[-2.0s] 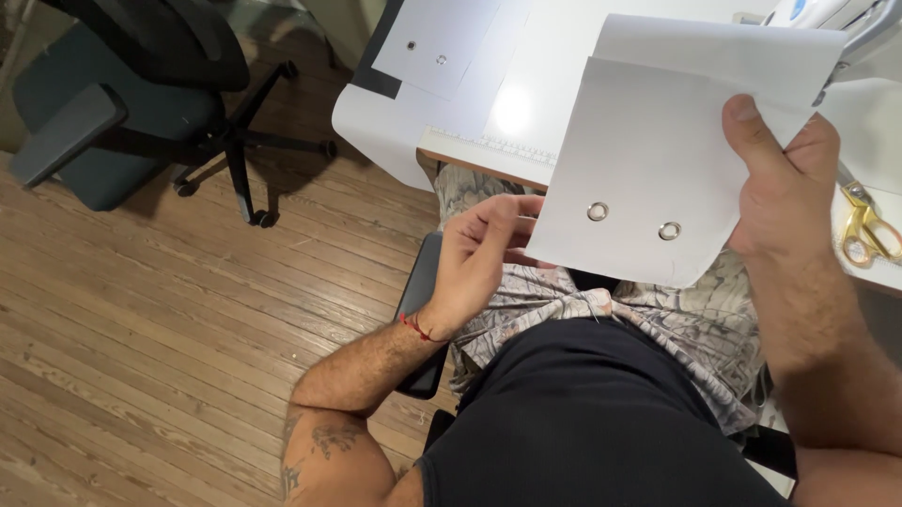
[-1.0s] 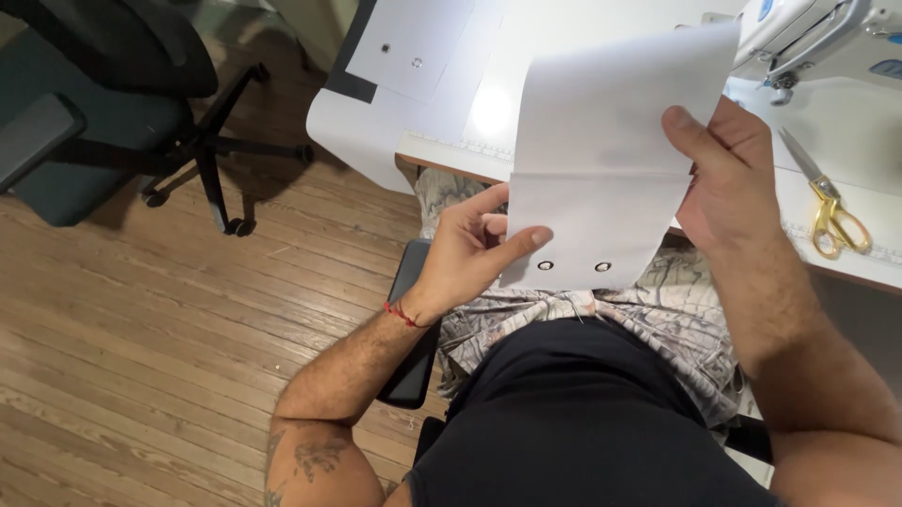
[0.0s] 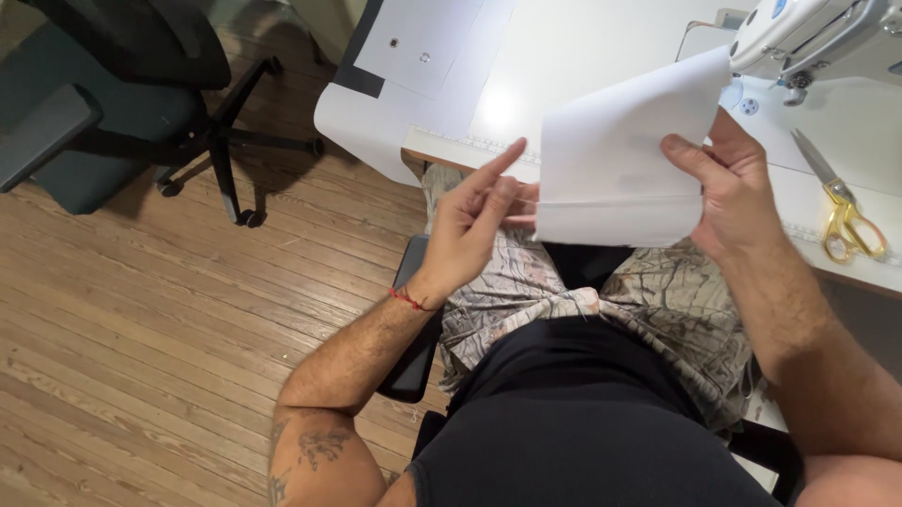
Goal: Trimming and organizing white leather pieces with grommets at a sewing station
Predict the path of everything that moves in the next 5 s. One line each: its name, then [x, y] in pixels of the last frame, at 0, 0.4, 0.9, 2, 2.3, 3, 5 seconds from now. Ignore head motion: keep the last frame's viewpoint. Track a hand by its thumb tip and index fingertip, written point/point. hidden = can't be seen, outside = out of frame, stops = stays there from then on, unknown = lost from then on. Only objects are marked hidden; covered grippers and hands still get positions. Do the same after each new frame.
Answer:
sewn white leather panel with two grommets: [620, 162] [645, 156] [639, 156] [614, 247] [602, 303] [588, 417] [562, 258]
gold-handled scissors: [841, 201] [841, 201] [841, 201] [820, 207] [815, 242] [686, 286] [862, 207]
left hand: [511, 187]/[518, 142] [427, 189]/[436, 164] [541, 203]/[554, 212] [570, 174]/[584, 168] [609, 228]/[631, 214] [676, 279]/[690, 288] [573, 145]/[592, 128]
right hand: [667, 144]/[676, 99] [698, 132]/[710, 81] [683, 133]/[695, 87] [827, 253]/[833, 229] [783, 292]/[829, 287] [732, 359]/[736, 293] [764, 263]/[770, 261]

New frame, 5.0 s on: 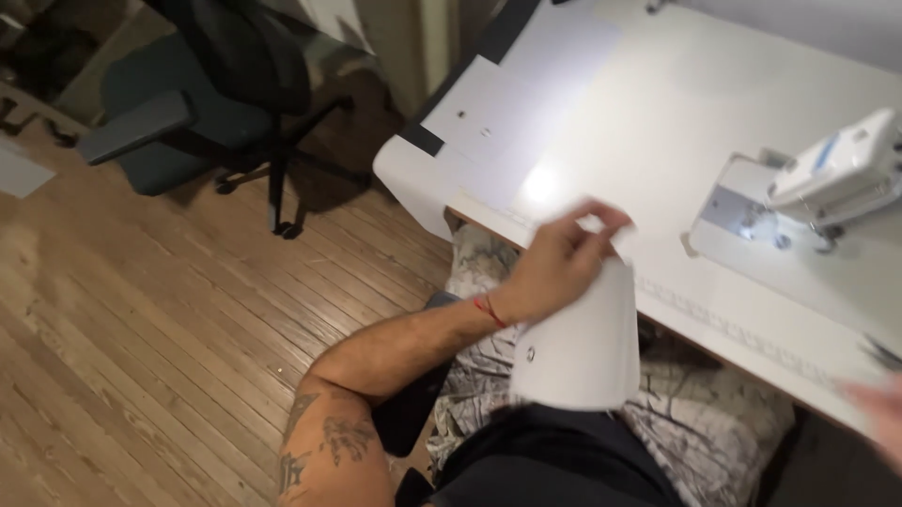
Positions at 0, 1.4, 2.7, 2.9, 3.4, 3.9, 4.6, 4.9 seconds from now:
sewn white leather panel with two grommets: [581, 338] [700, 281] [630, 130] [615, 114] [534, 107] [533, 95] stops
small white leather square with two grommets: [479, 113] [479, 113] [492, 190] [380, 154] [216, 257] [470, 219] [624, 107] [467, 60]
long plain white leather strip: [550, 85] [550, 85] [542, 157] [446, 182] [256, 193] [593, 191] [687, 192] [640, 205]
left hand: [609, 236]/[630, 225] [573, 276]/[579, 221] [441, 228]/[452, 225] [287, 182]/[286, 205] [163, 221]/[165, 233] [561, 133]/[563, 67] [559, 104]/[560, 84] [386, 51]/[371, 45]
right hand: [780, 389]/[787, 389] [725, 325]/[721, 304] [636, 147]/[670, 123] [632, 114]/[666, 83] [547, 125]/[591, 76] [616, 194]/[612, 164] [738, 169]/[735, 156] [688, 202]/[676, 204]

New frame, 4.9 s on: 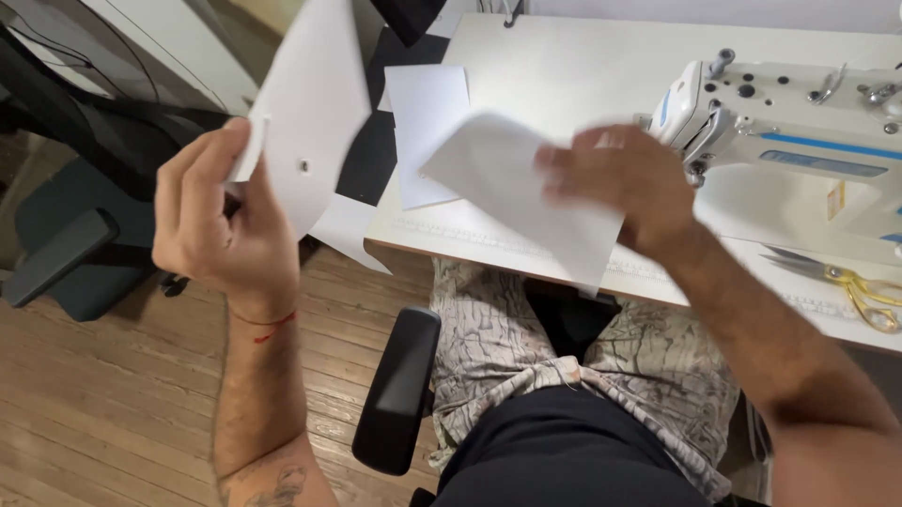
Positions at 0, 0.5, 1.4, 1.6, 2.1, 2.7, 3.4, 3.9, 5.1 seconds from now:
small white leather square with two grommets: [307, 120] [316, 188] [513, 128] [542, 188] [546, 200] [551, 197] [549, 203] [516, 183] [554, 196]
long plain white leather strip: [524, 194] [586, 44] [561, 121] stops
left hand: [253, 127]/[235, 127] [253, 188]/[243, 185] [525, 183]/[541, 165] [552, 233]/[573, 215] [529, 229]/[546, 202] [538, 221]/[545, 189] [531, 169]/[528, 144] [514, 125]/[523, 126] [530, 166]/[531, 146]
right hand: [561, 180]/[549, 185] outside [573, 292]/[575, 257] [577, 307]/[579, 260] [585, 303]/[583, 256] [591, 301]/[592, 255] [580, 291]/[586, 241] [637, 205]/[616, 195] [583, 226]/[601, 200]

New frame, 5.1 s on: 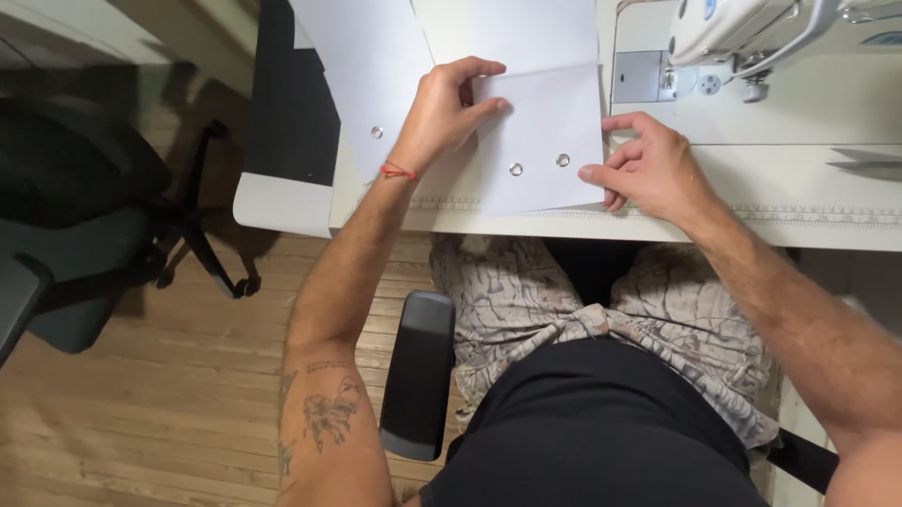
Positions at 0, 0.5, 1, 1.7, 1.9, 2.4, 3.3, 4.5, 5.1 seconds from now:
small white leather square with two grommets: [541, 141] [538, 144] [540, 143] [542, 146] [543, 146] [544, 146] [542, 147] [542, 150] [596, 199]
long plain white leather strip: [538, 45] [538, 45] [538, 45] [538, 45] [538, 45] [538, 45] [538, 45] [538, 45] [558, 73]
left hand: [504, 102]/[502, 73] [505, 112]/[500, 78] [507, 116]/[490, 81] [512, 113]/[495, 80] [512, 116]/[497, 82] [514, 119]/[495, 80] [512, 116]/[495, 81] [547, 136]/[543, 102] [580, 206]/[578, 148]
right hand: [583, 176]/[602, 132] [575, 180]/[599, 134] [576, 183]/[604, 132] [578, 182]/[607, 141] [582, 184]/[612, 147] [581, 186]/[611, 149] [580, 186]/[610, 149] [585, 182]/[594, 167] [650, 249]/[634, 269]

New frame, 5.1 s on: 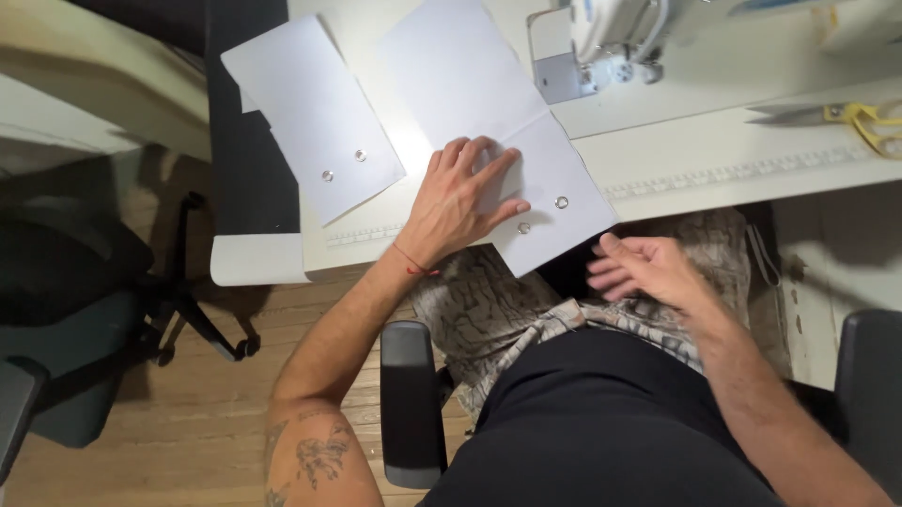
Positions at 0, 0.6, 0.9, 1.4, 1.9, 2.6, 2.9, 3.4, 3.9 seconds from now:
small white leather square with two grommets: [541, 197] [604, 241] [680, 210] [636, 204] [642, 215] [541, 163] [539, 163] [531, 165] [506, 150]
long plain white leather strip: [465, 92] [468, 195] [534, 246] [626, 312] [642, 318] [560, 254] [550, 240] [541, 238] [525, 230]
left hand: [527, 206]/[514, 153] [649, 207]/[650, 163] [683, 166]/[662, 170] [581, 185]/[579, 191] [576, 202]/[580, 206] [488, 127]/[488, 145] [481, 129]/[484, 145] [471, 128]/[477, 144] [439, 121]/[446, 133]
right hand: [604, 233]/[599, 255] [639, 242]/[639, 235] [725, 206]/[715, 198] [706, 196]/[711, 222] [711, 190]/[701, 200] [602, 171]/[606, 141] [603, 163]/[603, 144] [595, 180]/[608, 150] [574, 201]/[574, 167]

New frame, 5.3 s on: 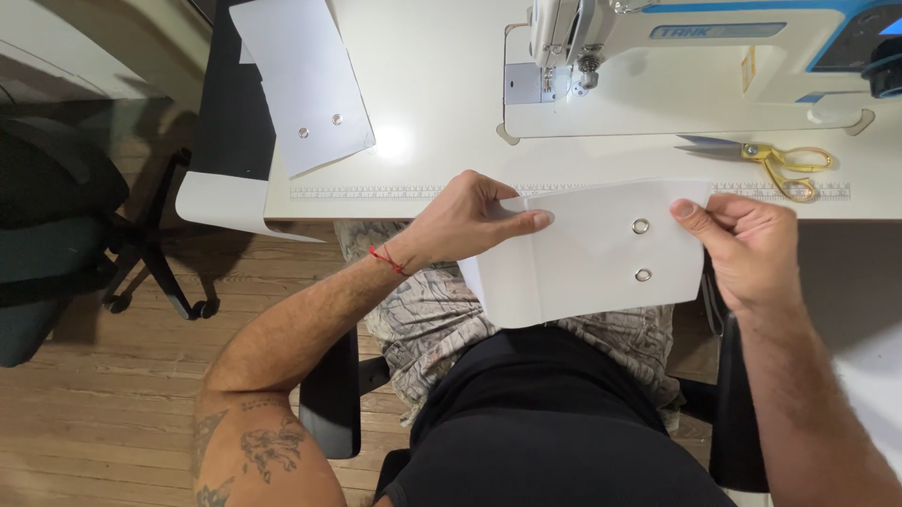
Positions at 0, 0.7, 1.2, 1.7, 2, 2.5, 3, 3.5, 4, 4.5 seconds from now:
small white leather square with two grommets: [617, 253] [513, 211] [517, 202] [510, 186] [515, 166] [519, 144] [516, 137] [512, 143] [510, 137] [509, 136]
long plain white leather strip: [500, 289] [413, 89] [463, 87] [474, 67] [485, 50] [495, 33] [500, 28] stops
left hand: [550, 220]/[500, 242] [526, 126]/[509, 122] [537, 186]/[531, 138] [528, 180]/[534, 117] [534, 159]/[542, 100] [537, 139]/[548, 76] [534, 135]/[549, 74] [529, 139]/[545, 84] [529, 138]/[541, 73] [529, 138]/[543, 74]
right hand: [679, 211]/[696, 202] [562, 227]/[559, 231] [556, 224]/[554, 234] [546, 219]/[545, 235] [549, 195]/[546, 215] [546, 188]/[540, 194] [540, 186]/[532, 195] [569, 98]/[590, 102] [561, 99]/[586, 98] [563, 94]/[573, 93]

